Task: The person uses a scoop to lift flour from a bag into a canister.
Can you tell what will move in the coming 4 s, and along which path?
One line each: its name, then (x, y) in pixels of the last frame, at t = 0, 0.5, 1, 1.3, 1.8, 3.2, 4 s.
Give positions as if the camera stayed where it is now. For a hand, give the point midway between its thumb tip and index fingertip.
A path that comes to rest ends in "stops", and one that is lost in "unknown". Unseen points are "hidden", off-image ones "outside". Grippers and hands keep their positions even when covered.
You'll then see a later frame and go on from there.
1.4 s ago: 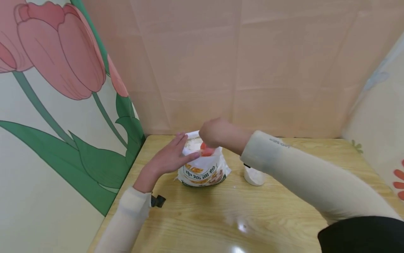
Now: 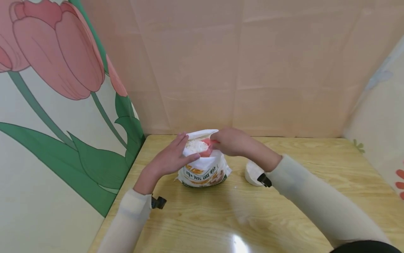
pink plastic scoop: (205, 148) (208, 142) (210, 140) (213, 138) (227, 136) (268, 148) (276, 154)
right hand: (221, 148) (225, 145) (225, 145) (229, 144) (244, 144) (285, 154) (293, 159)

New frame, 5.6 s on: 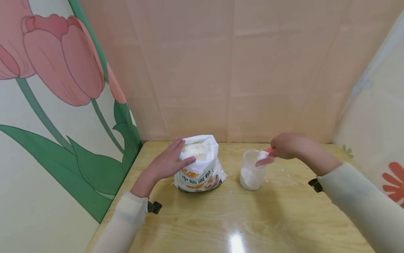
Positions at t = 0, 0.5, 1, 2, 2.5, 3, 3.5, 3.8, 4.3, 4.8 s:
pink plastic scoop: (266, 156) (264, 154) (247, 150) (210, 143) (209, 148) (200, 152) (196, 152) (194, 154) (197, 150) (201, 145)

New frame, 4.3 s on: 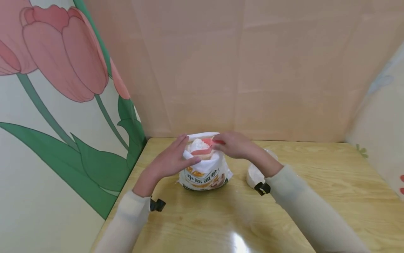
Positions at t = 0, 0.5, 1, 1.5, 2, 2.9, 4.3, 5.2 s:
pink plastic scoop: (205, 147) (209, 142) (212, 145) (213, 145) (213, 143) (238, 140) (275, 154) (274, 155)
right hand: (219, 147) (226, 143) (228, 145) (228, 148) (227, 145) (254, 143) (293, 157) (292, 156)

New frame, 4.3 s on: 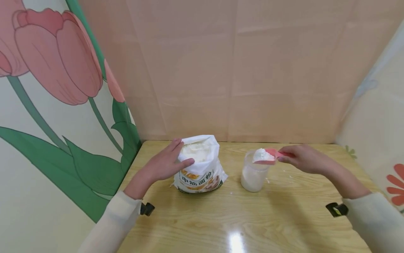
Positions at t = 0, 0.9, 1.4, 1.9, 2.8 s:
pink plastic scoop: (268, 156) (267, 157) (263, 154) (244, 148) (209, 137)
right hand: (285, 159) (284, 158) (279, 153) unknown

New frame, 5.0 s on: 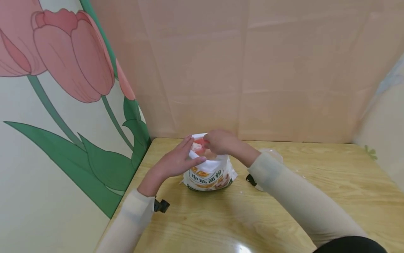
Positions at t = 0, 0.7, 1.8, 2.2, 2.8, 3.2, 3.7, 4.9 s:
pink plastic scoop: (201, 146) (208, 145) (227, 137) (251, 138) (275, 149) (281, 151) (280, 153) (270, 137)
right hand: (213, 147) (224, 145) (244, 140) (267, 143) (295, 153) (299, 157) (299, 156) (290, 136)

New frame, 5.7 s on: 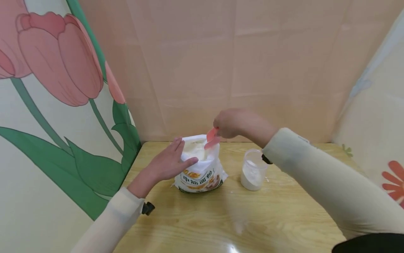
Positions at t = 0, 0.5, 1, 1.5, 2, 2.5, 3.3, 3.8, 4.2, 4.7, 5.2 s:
pink plastic scoop: (212, 138) (205, 146) (201, 147) (198, 148) (199, 146) (197, 143) (206, 135) (221, 132) (230, 136) (245, 143) (258, 150)
right hand: (228, 136) (218, 140) (213, 143) (209, 145) (214, 144) (211, 143) (222, 137) (237, 135) (246, 139) (261, 148) (276, 154)

